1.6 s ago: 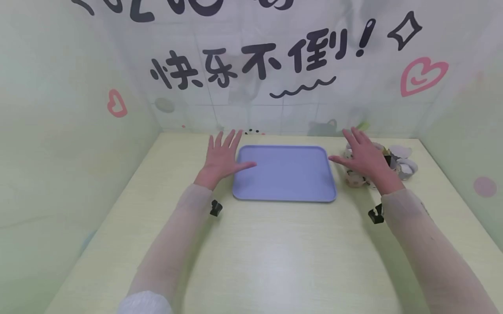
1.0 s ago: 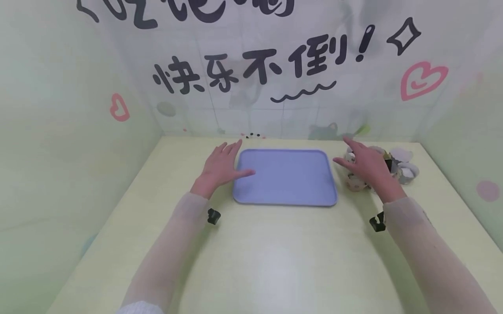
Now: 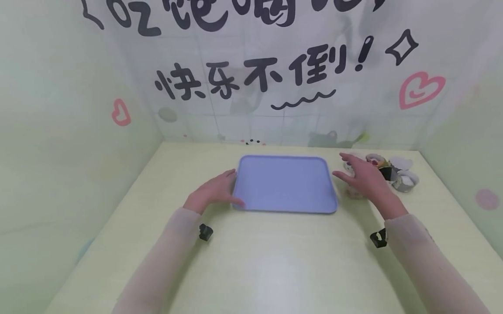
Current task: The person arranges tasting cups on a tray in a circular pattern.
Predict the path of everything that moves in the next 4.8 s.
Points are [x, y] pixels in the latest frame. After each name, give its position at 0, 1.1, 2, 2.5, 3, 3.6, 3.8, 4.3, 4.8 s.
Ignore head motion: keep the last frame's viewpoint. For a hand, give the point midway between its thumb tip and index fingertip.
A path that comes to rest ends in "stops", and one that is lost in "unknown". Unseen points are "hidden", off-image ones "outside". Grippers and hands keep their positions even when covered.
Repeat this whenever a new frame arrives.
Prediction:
right hand: [329, 163] [352, 170] [390, 165] [403, 168] [406, 172] [404, 176] stops

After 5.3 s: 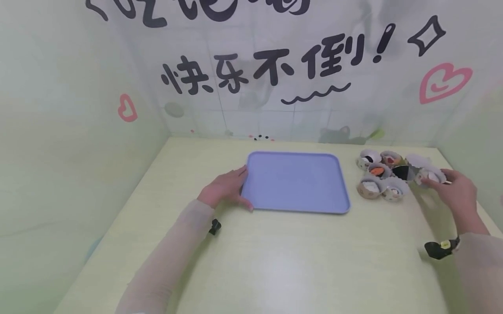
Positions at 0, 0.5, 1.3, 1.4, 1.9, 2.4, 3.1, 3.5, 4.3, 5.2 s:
small patterned paper cup with white food: [430, 178] [433, 174] [431, 167] [429, 166] [421, 164] [410, 164] [392, 161] [382, 159] [359, 156] [336, 154]
right hand: [428, 175] [433, 171] [430, 164] [429, 164] [419, 160] [404, 159] [385, 157] [374, 154] [352, 152] [328, 152]

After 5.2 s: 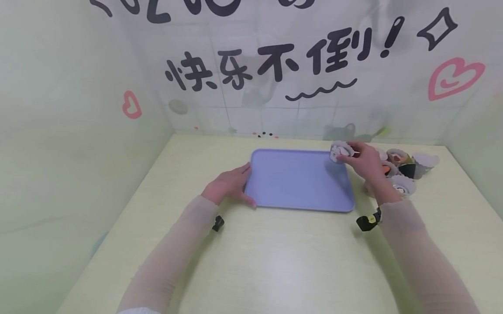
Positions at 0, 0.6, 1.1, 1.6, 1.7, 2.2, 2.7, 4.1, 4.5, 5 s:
small patterned paper cup with white food: [341, 152] [326, 151] [316, 149] [306, 151] [304, 152] [301, 155] stops
right hand: [333, 149] [319, 148] [308, 147] [298, 150] [297, 150] [294, 152] [294, 152] [298, 151] [304, 152] [309, 154]

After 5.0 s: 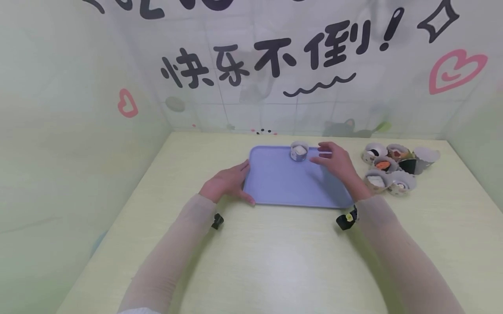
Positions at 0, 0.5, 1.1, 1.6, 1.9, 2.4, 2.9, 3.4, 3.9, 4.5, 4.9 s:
right hand: [308, 151] [316, 155] [327, 158] [346, 157] [355, 156] [374, 161] [388, 164] [401, 167] [406, 172] [407, 174] [403, 177]

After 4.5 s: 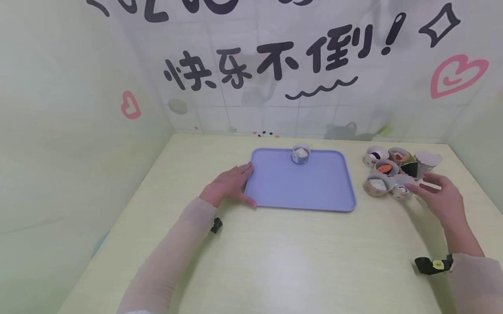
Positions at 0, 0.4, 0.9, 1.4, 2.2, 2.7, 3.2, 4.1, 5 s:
white scalloped paper cup with cartoon print: [402, 188] [402, 187] [402, 186] [403, 185] [411, 173] [404, 167] [388, 163] [370, 160] [356, 161]
right hand: [409, 177] [405, 180] [401, 181] [401, 180] [408, 169] [401, 160] [385, 157] [367, 155] [351, 156]

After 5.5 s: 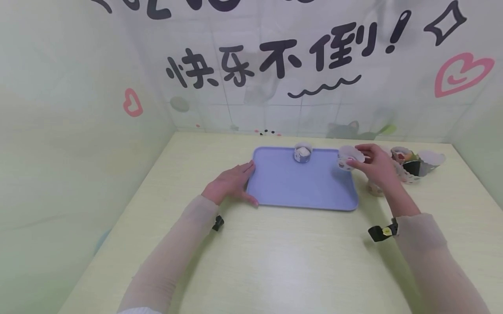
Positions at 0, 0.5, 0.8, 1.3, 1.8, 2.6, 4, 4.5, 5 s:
white scalloped paper cup with cartoon print: [351, 159] [340, 158] [335, 157] [330, 157] [326, 158] stops
right hand: [344, 153] [333, 152] [329, 152] [324, 153] [320, 154] [318, 155] [320, 154] [324, 155] [335, 156]

